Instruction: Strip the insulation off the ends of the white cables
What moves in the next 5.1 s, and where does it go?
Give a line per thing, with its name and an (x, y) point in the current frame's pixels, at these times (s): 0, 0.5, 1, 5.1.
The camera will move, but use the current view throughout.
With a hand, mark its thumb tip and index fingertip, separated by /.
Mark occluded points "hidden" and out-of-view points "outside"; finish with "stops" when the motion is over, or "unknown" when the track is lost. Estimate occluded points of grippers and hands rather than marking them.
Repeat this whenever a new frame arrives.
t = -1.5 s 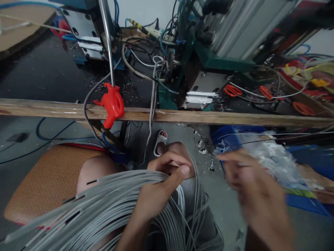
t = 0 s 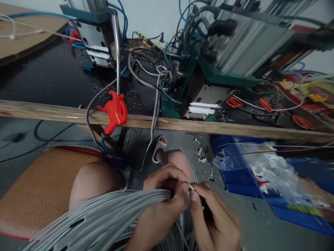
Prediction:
bundle of white cables: (110, 219) (110, 217) (109, 209) (100, 206)
left hand: (190, 182)/(189, 189) (181, 174)/(180, 183) (178, 171)/(176, 180) (178, 172)/(174, 177)
right hand: (192, 193)/(182, 188) (192, 186)/(182, 181) (185, 183)/(176, 177) (180, 193)/(172, 189)

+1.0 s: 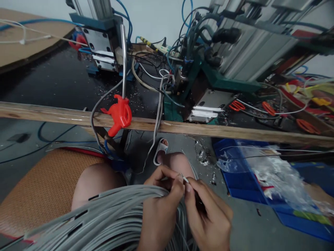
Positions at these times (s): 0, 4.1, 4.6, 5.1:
bundle of white cables: (112, 213) (105, 210) (121, 201) (134, 195)
orange-handled scissors: (236, 106) (236, 106) (236, 106) (253, 102)
right hand: (188, 187)/(179, 182) (183, 198)/(176, 194) (249, 114)/(245, 113) (244, 101)/(244, 105)

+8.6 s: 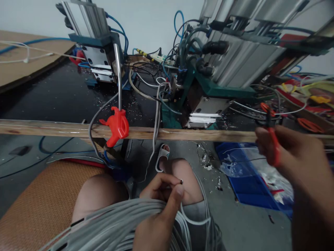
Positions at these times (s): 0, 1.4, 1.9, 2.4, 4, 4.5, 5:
bundle of white cables: (117, 222) (144, 233) (127, 235) (112, 237) (105, 238) (107, 237) (102, 241)
left hand: (187, 178)/(179, 185) (175, 189)/(186, 197) (173, 187)/(182, 201) (173, 193)/(189, 214) (190, 205)/(201, 231) (196, 217)/(203, 241) (206, 230)/(187, 212)

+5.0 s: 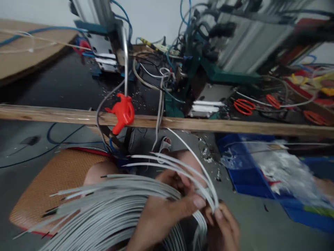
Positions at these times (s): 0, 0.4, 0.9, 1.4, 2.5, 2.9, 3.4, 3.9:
bundle of white cables: (117, 206) (142, 208) (153, 202) (156, 208) (123, 212) (118, 216) (123, 215) (123, 217)
left hand: (207, 201)/(190, 190) (190, 178)/(176, 215) (191, 175)/(166, 205) (195, 176)/(176, 201) (196, 178)/(195, 189) (191, 180)/(188, 184) (189, 182)/(188, 188) (183, 178)/(185, 188)

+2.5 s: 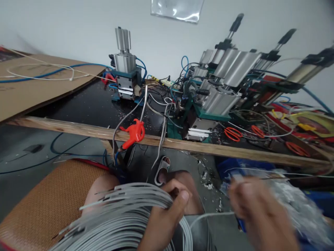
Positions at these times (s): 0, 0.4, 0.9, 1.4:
bundle of white cables: (128, 213) (125, 213) (127, 216) (125, 221)
left hand: (187, 187)/(187, 199) (183, 187)/(181, 193) (182, 192)/(181, 197) (178, 190)/(179, 199)
right hand: (244, 184)/(233, 194) (188, 201)/(181, 208) (186, 203)/(182, 213) (183, 201)/(175, 196)

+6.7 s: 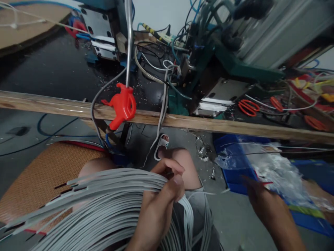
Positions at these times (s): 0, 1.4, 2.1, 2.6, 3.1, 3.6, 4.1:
bundle of white cables: (117, 202) (128, 207) (119, 212) (115, 214) (119, 215) (116, 213) (121, 213)
left hand: (180, 171)/(183, 171) (205, 180)/(202, 186) (194, 183)/(196, 192) (188, 183)/(190, 193) (184, 177)/(188, 189) (189, 179)/(189, 189) (179, 174)/(182, 187)
right hand: (242, 178)/(237, 179) (242, 178)/(220, 179) (198, 191)/(196, 209) (197, 190)/(193, 204) (191, 189)/(178, 189) (196, 188)/(186, 194) (189, 188)/(179, 180)

